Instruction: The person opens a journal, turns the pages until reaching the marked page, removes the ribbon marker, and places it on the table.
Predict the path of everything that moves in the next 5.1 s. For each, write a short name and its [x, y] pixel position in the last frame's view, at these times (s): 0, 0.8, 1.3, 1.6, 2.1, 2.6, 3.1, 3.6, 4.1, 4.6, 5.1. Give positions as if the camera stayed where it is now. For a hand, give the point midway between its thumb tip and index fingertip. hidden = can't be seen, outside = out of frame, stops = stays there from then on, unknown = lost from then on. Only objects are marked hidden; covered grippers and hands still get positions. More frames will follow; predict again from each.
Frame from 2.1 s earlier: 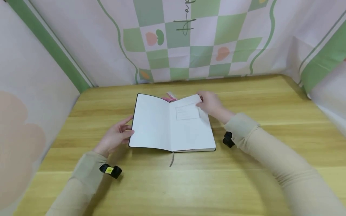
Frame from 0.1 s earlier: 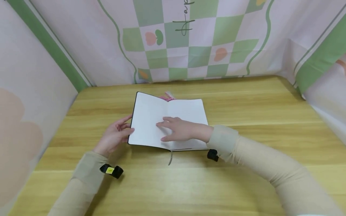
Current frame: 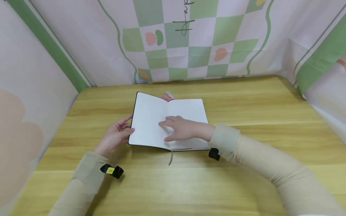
left hand: [141, 122] [141, 124] [141, 125] [141, 124] [140, 124] [141, 124] [140, 124] [140, 125] [140, 125] [138, 127] [139, 130]
right hand: [171, 130] [193, 110] [194, 111] [197, 107] [200, 100] [199, 102] [200, 101] [192, 98] [168, 125] unknown

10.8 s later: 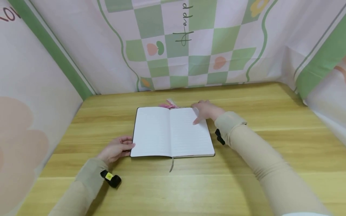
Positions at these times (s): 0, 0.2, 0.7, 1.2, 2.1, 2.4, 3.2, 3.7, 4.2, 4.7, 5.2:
right hand: [199, 115] [200, 115] [199, 115] [201, 115] [197, 105] [189, 111] [166, 135] [161, 141] [161, 143] [185, 130] [197, 116]

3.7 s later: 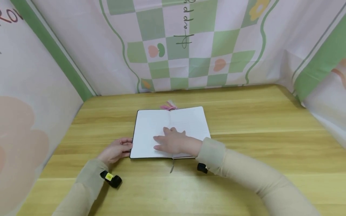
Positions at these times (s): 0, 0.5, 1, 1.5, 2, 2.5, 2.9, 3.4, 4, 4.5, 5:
right hand: [161, 142] [161, 144] [185, 131] [197, 117] [198, 115] [198, 117] [199, 118] [196, 112] [180, 115] [166, 140] [166, 146]

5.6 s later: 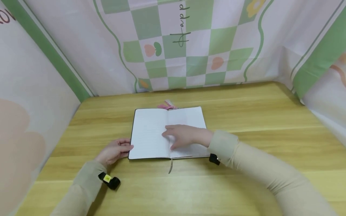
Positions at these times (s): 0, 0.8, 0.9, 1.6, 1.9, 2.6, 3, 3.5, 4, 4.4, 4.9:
right hand: [174, 142] [194, 117] [194, 116] [195, 115] [198, 115] [197, 113] [183, 113] [166, 139] [163, 144] stops

